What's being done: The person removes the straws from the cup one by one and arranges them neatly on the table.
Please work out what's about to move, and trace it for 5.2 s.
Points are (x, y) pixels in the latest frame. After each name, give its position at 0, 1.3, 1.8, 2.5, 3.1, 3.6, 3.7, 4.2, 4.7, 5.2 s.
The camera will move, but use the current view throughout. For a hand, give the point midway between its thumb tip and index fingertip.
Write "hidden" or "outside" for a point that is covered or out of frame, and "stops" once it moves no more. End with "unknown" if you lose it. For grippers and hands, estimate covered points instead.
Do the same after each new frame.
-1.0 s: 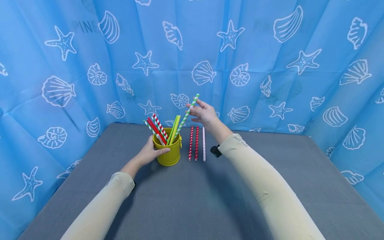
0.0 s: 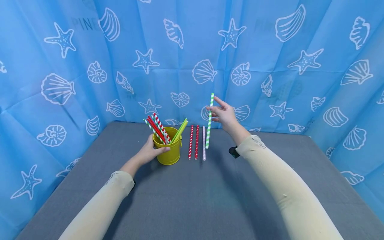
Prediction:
light green and white striped straw: (209, 121) (211, 139) (210, 139) (209, 137) (214, 137) (212, 140) stops
right hand: (216, 101) (217, 128) (216, 132) (213, 135) (214, 138) (214, 138) unknown

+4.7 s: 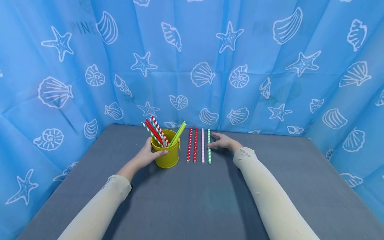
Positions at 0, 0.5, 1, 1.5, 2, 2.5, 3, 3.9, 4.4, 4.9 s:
yellow straw: (178, 135) (178, 135) (178, 135) (178, 135) (178, 135) (178, 136) (178, 135) (188, 127) (204, 122) (213, 133)
right hand: (214, 139) (218, 132) (209, 128) (194, 130) (186, 131) (180, 134) (180, 135) (197, 119) (215, 108) (224, 119)

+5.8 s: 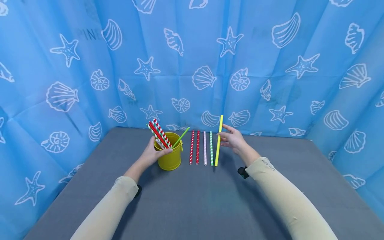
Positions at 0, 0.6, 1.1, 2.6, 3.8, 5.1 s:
yellow straw: (219, 140) (218, 146) (218, 147) (218, 148) (220, 148) (219, 141)
right hand: (225, 129) (223, 135) (222, 138) (220, 143) (221, 142) (202, 125)

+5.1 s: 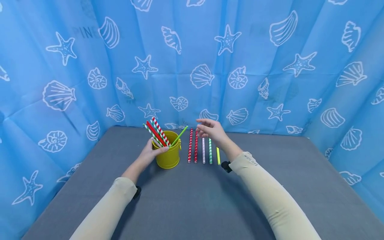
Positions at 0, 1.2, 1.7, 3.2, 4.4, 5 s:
red and white striped straw: (161, 132) (161, 132) (161, 131) (166, 125) (185, 106) (203, 102)
right hand: (200, 124) (166, 117) (160, 118) (166, 111) (190, 84) (212, 78)

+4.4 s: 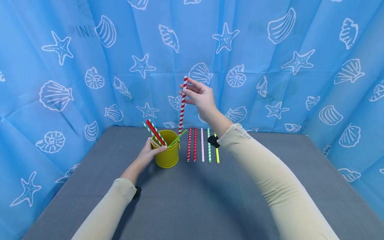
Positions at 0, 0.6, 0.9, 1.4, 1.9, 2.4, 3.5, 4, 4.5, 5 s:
red and white striped straw: (183, 105) (202, 101) (210, 108) (218, 119) (225, 127) (228, 133) (227, 145) (225, 145) stops
right hand: (189, 83) (210, 76) (218, 83) (223, 96) (228, 104) (232, 113) (231, 127) (228, 129) (226, 132) (227, 136)

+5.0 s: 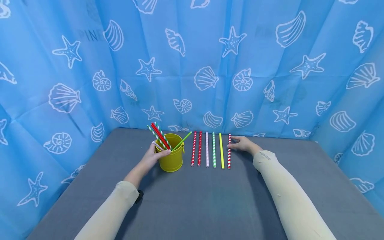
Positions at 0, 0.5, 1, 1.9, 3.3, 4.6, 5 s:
right hand: (232, 141) (232, 144) (231, 143) (233, 142) (207, 133) (186, 138) (187, 136)

